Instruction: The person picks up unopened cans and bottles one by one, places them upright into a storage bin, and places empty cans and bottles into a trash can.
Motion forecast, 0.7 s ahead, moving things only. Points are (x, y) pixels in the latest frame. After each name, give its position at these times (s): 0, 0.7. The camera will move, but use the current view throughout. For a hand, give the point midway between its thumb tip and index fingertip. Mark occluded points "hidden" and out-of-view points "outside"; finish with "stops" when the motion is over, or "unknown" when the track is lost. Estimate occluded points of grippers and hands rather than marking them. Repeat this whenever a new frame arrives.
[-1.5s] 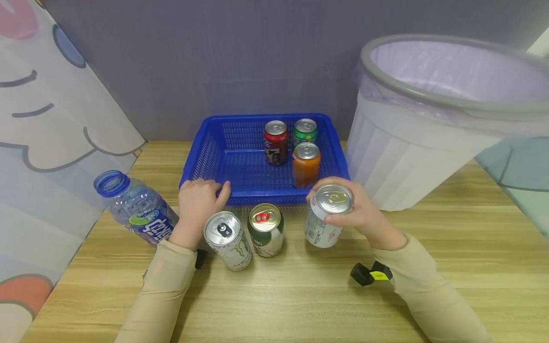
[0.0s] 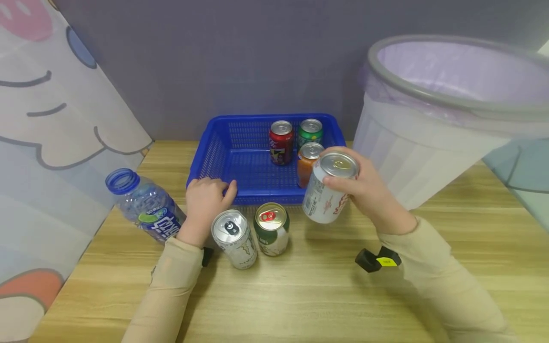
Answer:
white Diet Coke can: (329, 188) (311, 166)
right hand: (323, 170) (313, 138)

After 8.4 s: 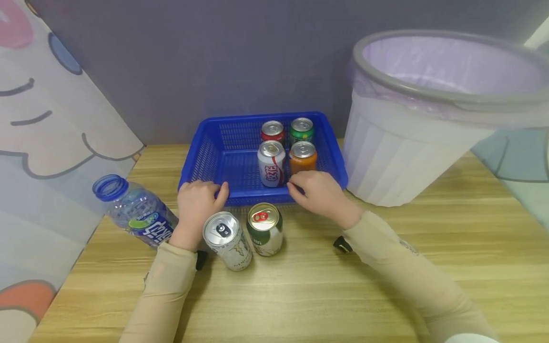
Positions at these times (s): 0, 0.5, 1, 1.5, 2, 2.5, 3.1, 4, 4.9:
right hand: (291, 188) (292, 192) (292, 193) (293, 193) (291, 200) (280, 216) (273, 223) (253, 227) (249, 227)

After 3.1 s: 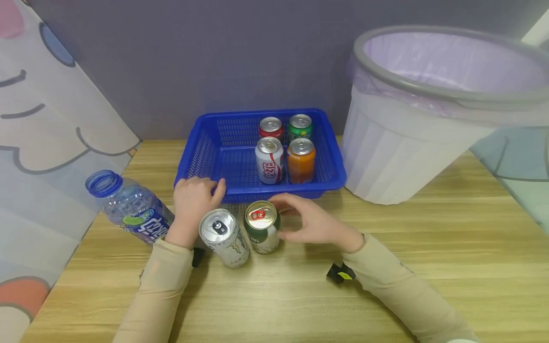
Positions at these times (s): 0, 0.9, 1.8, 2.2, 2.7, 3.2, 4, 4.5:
right hand: (271, 221) (250, 225) (246, 225) (246, 226) (247, 227) (247, 226) (252, 221) (255, 219)

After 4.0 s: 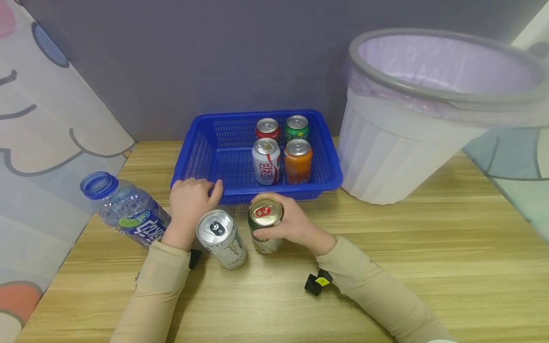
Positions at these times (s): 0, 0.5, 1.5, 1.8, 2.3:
green and white can with gold top: (267, 226) (268, 224) (276, 208) (276, 197) (269, 170)
right hand: (250, 222) (253, 220) (261, 200) (260, 189) (252, 153)

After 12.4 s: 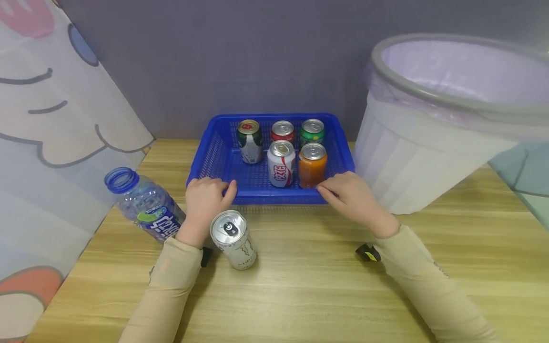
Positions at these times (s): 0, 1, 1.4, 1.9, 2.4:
left hand: (225, 189) (226, 187) (221, 178) (221, 185) (226, 208)

